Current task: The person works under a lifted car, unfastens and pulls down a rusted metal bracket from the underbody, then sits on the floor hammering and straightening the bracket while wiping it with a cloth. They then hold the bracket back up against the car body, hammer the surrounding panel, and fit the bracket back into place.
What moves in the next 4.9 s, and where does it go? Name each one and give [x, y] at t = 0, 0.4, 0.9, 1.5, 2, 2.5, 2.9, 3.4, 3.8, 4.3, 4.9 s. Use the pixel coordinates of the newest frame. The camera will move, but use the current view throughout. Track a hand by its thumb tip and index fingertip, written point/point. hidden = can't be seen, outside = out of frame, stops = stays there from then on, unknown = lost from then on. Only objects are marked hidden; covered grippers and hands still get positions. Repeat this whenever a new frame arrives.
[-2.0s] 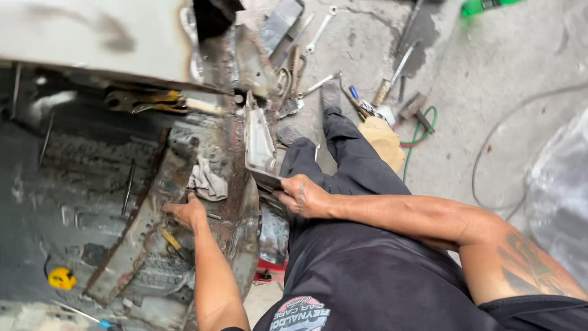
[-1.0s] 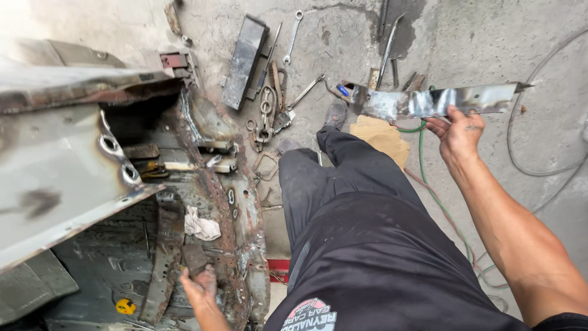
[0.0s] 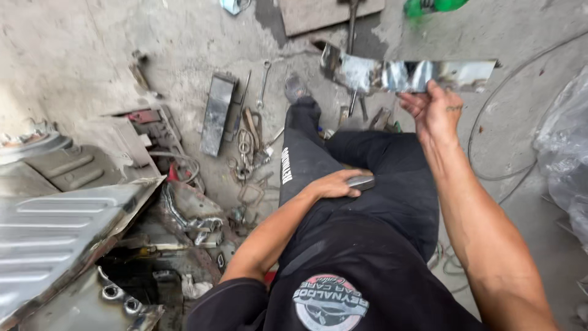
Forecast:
bent sheet-metal bracket: [404, 74] [384, 52] [339, 75] [335, 99] [334, 85] [335, 93] stops
rectangular steel dolly block: [361, 182] [382, 187] [342, 151] [299, 99] [324, 93] [334, 168] [322, 140] [318, 134] [298, 138] [292, 143] [337, 175]
steel pry bar with curved tip: [354, 101] [354, 101] [354, 101] [354, 101] [354, 101] [354, 101] [354, 101] [372, 90] stops
left hand: [358, 195]/[369, 177] [382, 203]/[386, 183] [349, 154]/[344, 139] [310, 97]/[300, 91] [324, 100]/[316, 86] [316, 155]/[306, 139] [320, 144]/[311, 128] [316, 139]/[309, 124] [292, 134]/[281, 121] [280, 137]/[271, 125] [321, 157]/[312, 140]
right hand: [433, 81]/[423, 82] [409, 54]/[400, 58] [349, 72]/[343, 77] [357, 77]/[353, 84] [343, 68]/[339, 82] [384, 49]/[378, 47] [350, 131]/[351, 128] [360, 93]/[365, 94] [342, 100]/[343, 99] [342, 106]/[345, 102] [358, 77]/[358, 71]

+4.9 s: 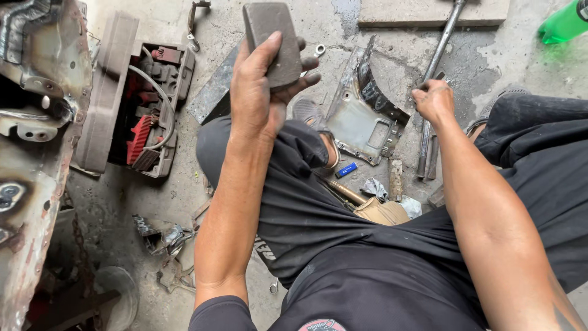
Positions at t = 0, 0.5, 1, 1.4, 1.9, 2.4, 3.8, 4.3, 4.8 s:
bent sheet-metal bracket: [365, 112] [365, 112] [362, 109] [360, 90] [369, 53] [357, 64] hidden hidden hidden
rectangular steel dolly block: [272, 44] [284, 50] [300, 84] [321, 118] [339, 146] [345, 161] stops
left hand: [272, 40]/[276, 23] [293, 46]/[296, 41] [309, 92]/[304, 79] [339, 159]/[342, 147] [337, 158]/[334, 151] [354, 83]/[333, 67] [315, 115]/[310, 110] outside outside
right hand: [414, 90]/[416, 87] [407, 121]/[417, 114] [389, 127]/[396, 123] [380, 79]/[383, 82] [352, 66]/[358, 74] [382, 82]/[380, 90] [300, 131]/[307, 120] unknown

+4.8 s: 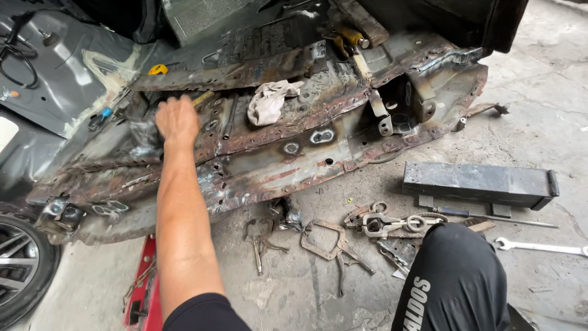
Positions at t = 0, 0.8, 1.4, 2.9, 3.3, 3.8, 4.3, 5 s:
yellow-handled hammer: [200, 99] outside outside outside outside outside outside outside
left hand: [192, 111]/[189, 104] outside outside outside outside [586, 296]/[578, 267] [577, 316]/[569, 289] outside
right hand: [546, 297]/[568, 300] outside outside outside outside outside outside outside

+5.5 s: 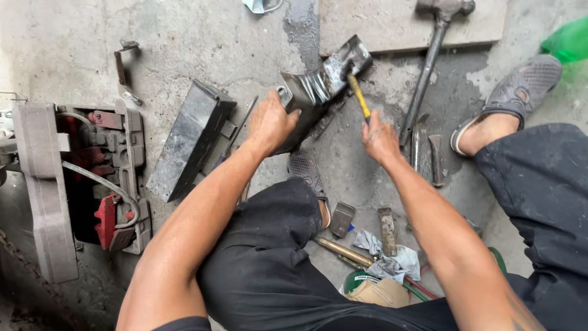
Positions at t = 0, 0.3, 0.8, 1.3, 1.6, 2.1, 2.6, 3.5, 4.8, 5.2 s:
bent sheet-metal bracket: [317, 90] [320, 90] [322, 86] [320, 91] [317, 93] [316, 90] [312, 92] [285, 153] [303, 92] [314, 92]
yellow-handled hammer: [359, 97] [424, 43] [452, 36] [490, 45] [376, 100] [365, 98] [360, 98] [397, 161] [389, 165] [398, 162]
pale blue rag: [388, 257] [388, 257] [388, 257] [388, 257] [388, 257] [388, 257] [388, 257] [388, 257] [267, 92] [281, 110]
left hand: [299, 109]/[276, 99] [301, 112]/[280, 101] [301, 116]/[279, 102] [301, 114]/[277, 106] [303, 117]/[278, 107] [295, 100]/[276, 98] [298, 105]/[272, 105] [278, 152]/[274, 138] [280, 123]/[263, 86] [287, 124]/[276, 113]
right hand: [355, 111]/[367, 107] [406, 74]/[411, 64] [412, 80]/[420, 74] [399, 92]/[414, 82] [370, 121]/[378, 129] [359, 119]/[367, 121] [355, 119]/[365, 124] [402, 192]/[408, 185] [285, 133]/[283, 125] [403, 185]/[415, 167]

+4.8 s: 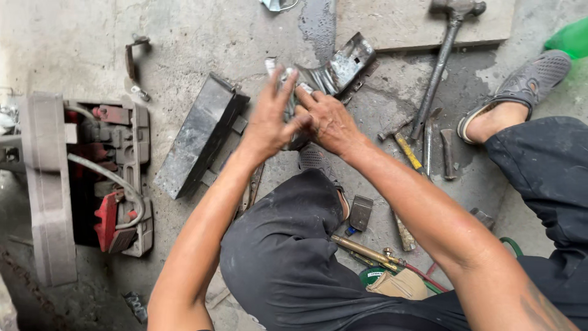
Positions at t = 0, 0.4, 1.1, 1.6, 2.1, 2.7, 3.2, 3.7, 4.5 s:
bent sheet-metal bracket: [323, 81] [330, 84] [334, 90] [336, 90] [338, 89] [336, 89] [334, 87] [332, 83] [329, 86]
yellow-handled hammer: [407, 152] [408, 155] [375, 101] [380, 100] [379, 101] [391, 74] [384, 63] [403, 27] [369, 58]
pale blue rag: [287, 81] [298, 101] [304, 108] [303, 109] [304, 108] [307, 107] [306, 108] [305, 104] [305, 102]
left hand: [300, 111]/[284, 74] [303, 115]/[292, 104] [310, 117]/[299, 109] stops
right hand: [303, 122]/[302, 113] [412, 180]/[423, 162] [369, 124]/[381, 117] [378, 121]/[387, 111] [378, 121]/[390, 110] [392, 107]/[402, 106] [386, 93]/[395, 92] [401, 62]/[408, 56] [382, 75]/[382, 96]

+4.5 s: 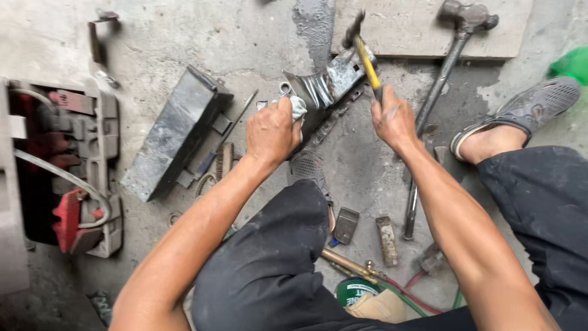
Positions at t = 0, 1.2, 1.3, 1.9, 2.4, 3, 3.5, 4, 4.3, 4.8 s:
bent sheet-metal bracket: [322, 92] [320, 95] [321, 94] [308, 97] [324, 98] [317, 99] [313, 101] [307, 105] [310, 102] [319, 91]
yellow-handled hammer: [368, 66] [457, 81] [467, 83] [345, 99] [372, 101] [376, 70] [380, 75] [370, 77] [406, 75] [405, 104]
pale blue rag: [295, 107] [290, 113] [290, 113] [275, 114] [291, 112] [285, 114] [283, 117] [276, 118] [287, 123] [293, 117]
left hand: [298, 122]/[286, 114] [290, 125]/[277, 120] [290, 122]/[277, 118] [284, 118]/[269, 115] [292, 122]/[282, 115] [288, 124]/[275, 118] [285, 119]/[273, 115] [282, 121]/[265, 122] [288, 132]/[275, 129] [294, 126]/[281, 121]
right hand: [380, 83]/[377, 105] [474, 81]/[473, 82] [400, 93]/[412, 95] [338, 117]/[347, 116] [370, 136]/[374, 140] [382, 110]/[388, 108] [378, 104]/[390, 115] [370, 115]/[382, 120] [370, 93]/[382, 82] [398, 140]/[402, 140]

